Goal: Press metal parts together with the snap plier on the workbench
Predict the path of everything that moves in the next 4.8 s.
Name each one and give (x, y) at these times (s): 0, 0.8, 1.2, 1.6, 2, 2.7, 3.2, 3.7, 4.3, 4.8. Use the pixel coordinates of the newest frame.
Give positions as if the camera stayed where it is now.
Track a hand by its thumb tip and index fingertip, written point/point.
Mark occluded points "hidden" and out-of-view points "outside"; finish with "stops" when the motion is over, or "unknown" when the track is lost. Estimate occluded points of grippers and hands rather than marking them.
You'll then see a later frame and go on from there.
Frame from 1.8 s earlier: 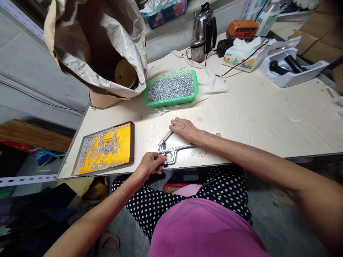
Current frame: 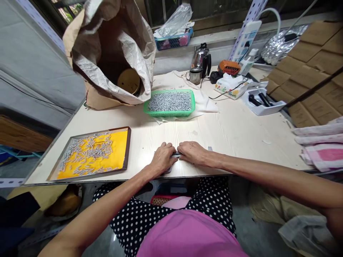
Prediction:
silver snap plier: (175, 155) (166, 157) (169, 154) stops
left hand: (176, 157)/(174, 156) (159, 164)/(153, 168) (146, 128)/(147, 131) (106, 130)/(109, 130) (109, 152)/(108, 155) (110, 155)/(114, 156) (113, 151)/(116, 150) (152, 160)/(154, 160) (157, 157)/(156, 159) (163, 156)/(159, 160)
right hand: (180, 156)/(181, 154) (175, 156)/(175, 156) (180, 151)/(176, 151) (181, 154)/(176, 153) (177, 157)/(176, 152) (181, 159)/(178, 153) (176, 153)/(174, 150) stops

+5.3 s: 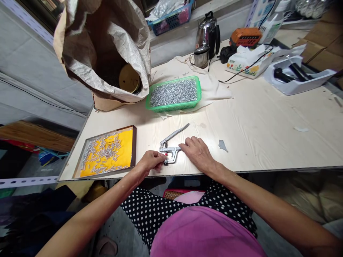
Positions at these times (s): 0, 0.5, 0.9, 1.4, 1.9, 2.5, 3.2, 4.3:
silver snap plier: (175, 150) (175, 153) (177, 159) (178, 161) (178, 161) (186, 156) (177, 151) (166, 150)
small metal pin: (166, 157) (166, 160) (168, 166) (168, 167) (167, 168) hidden hidden hidden
left hand: (170, 156)/(164, 162) (172, 160)/(165, 165) (173, 166)/(165, 170) (173, 167)/(168, 171) (167, 165)/(163, 172) (182, 163)/(184, 145) (179, 153)/(174, 144) (162, 163)/(166, 159)
right hand: (184, 147)/(183, 148) (181, 136)/(175, 134) (181, 135)/(180, 138) (184, 162)/(181, 140) (187, 161)/(184, 147) (193, 164)/(192, 150) (189, 158)/(183, 139) (170, 141)/(167, 137)

